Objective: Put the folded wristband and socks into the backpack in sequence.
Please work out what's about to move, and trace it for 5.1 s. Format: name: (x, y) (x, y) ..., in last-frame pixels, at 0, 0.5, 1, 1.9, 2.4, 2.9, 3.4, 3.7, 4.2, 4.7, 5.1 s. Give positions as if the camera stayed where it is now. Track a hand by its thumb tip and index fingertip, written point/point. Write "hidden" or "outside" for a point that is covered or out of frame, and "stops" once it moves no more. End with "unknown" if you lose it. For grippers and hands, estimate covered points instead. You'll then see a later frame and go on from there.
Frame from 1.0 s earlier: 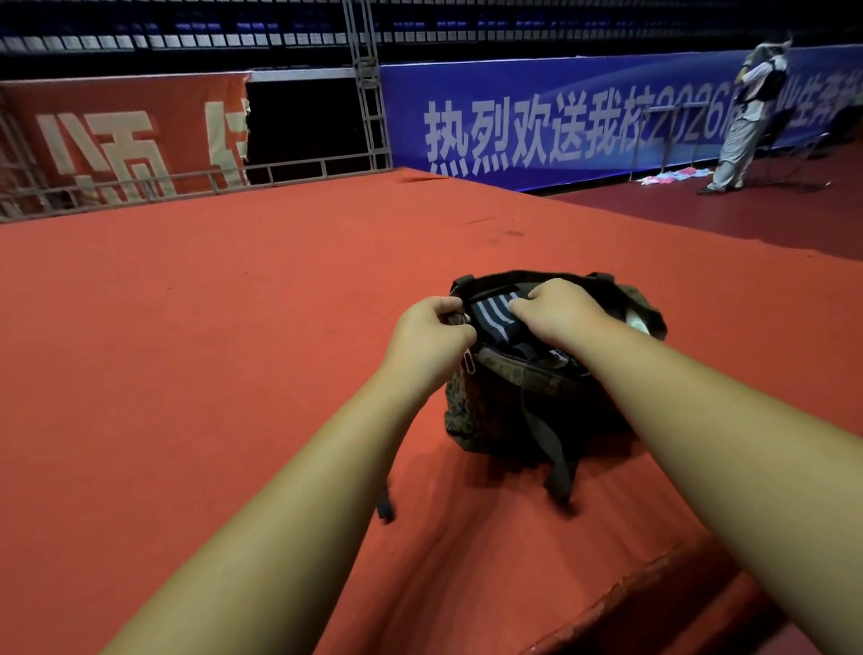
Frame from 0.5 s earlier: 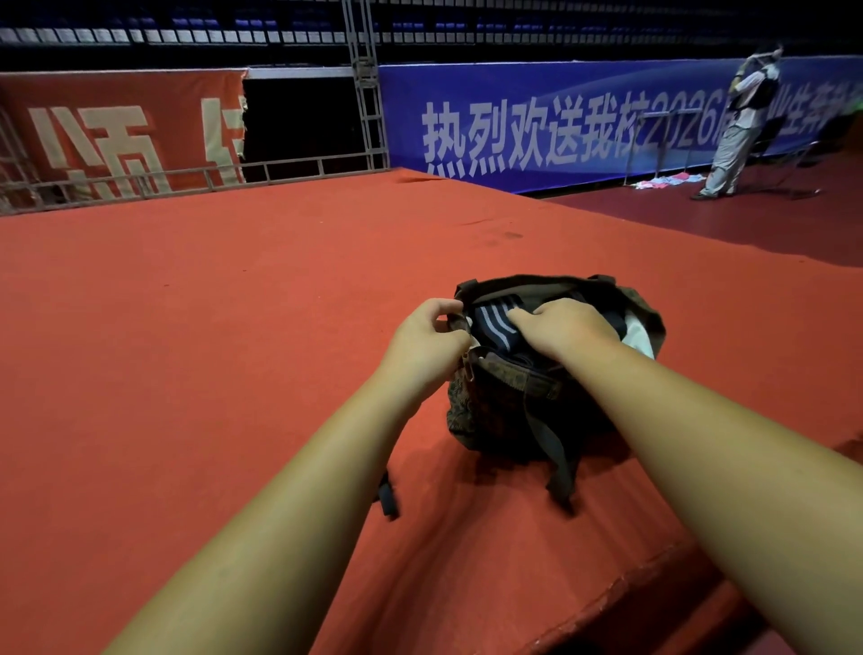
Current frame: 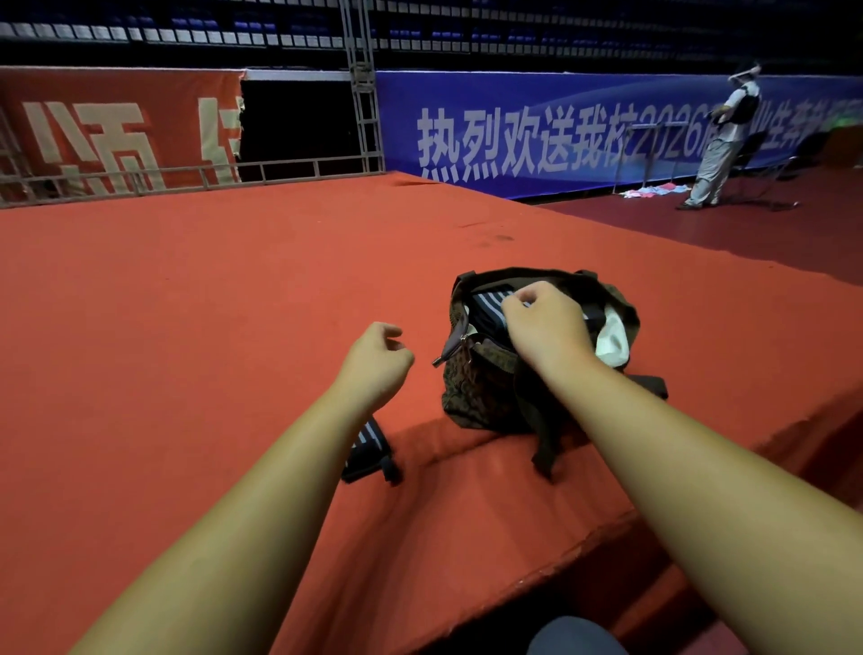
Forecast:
leopard-print zip bag: (533, 358) (533, 358) (533, 358) (533, 358) (538, 372) (531, 364) (538, 366) (547, 368) (548, 358) (543, 352) (547, 349)
folded black wristband with gray stripes: (365, 450) (357, 444) (355, 444) (591, 330) (612, 294) (575, 277) (594, 292) stops
left hand: (399, 355)/(399, 335) (353, 453)/(329, 427) (354, 466)/(354, 435) (521, 331)/(516, 311) (543, 287)/(553, 286) (540, 257)/(552, 249) (573, 286)/(571, 294) (585, 300)/(567, 305) (568, 280)/(557, 287) (480, 344)/(461, 354) (459, 295)/(467, 296)
right hand: (513, 301)/(510, 312) (419, 430)/(411, 424) (378, 449)/(391, 433) (580, 320)/(578, 329) (605, 301)/(600, 308) (575, 278)/(578, 268) (614, 285)/(613, 292) (648, 299)/(640, 311) (636, 261)/(628, 275) (629, 309)/(622, 295) (654, 277)/(639, 259)

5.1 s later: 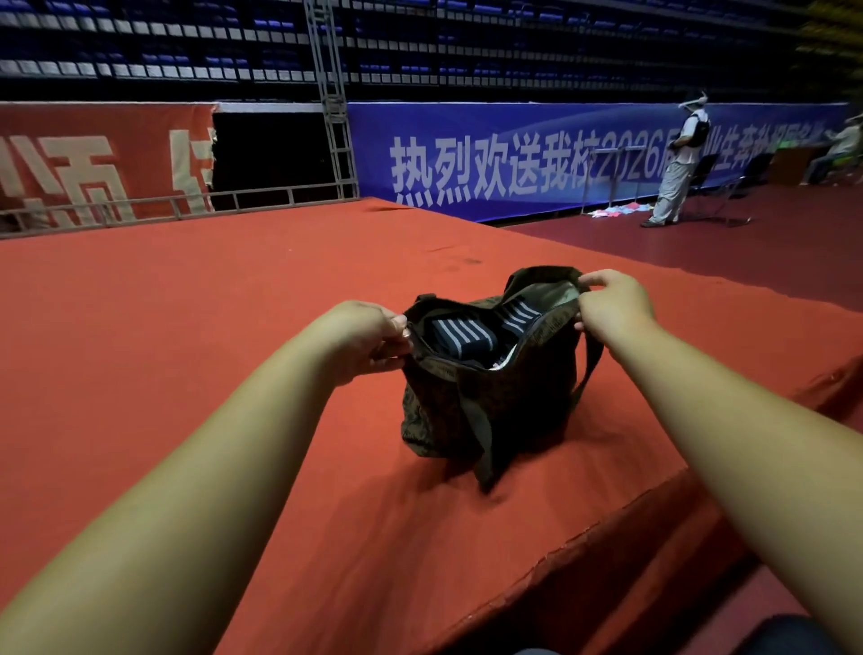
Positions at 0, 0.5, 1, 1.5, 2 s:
left hand: (401, 327)/(407, 329) (399, 331)/(411, 331) (399, 327)/(408, 328) (364, 339)/(378, 339) (402, 315)/(388, 306)
right hand: (587, 303)/(574, 285) (411, 341)/(413, 334) (433, 310)/(434, 324) (474, 314)/(479, 330) (540, 294)/(547, 307)

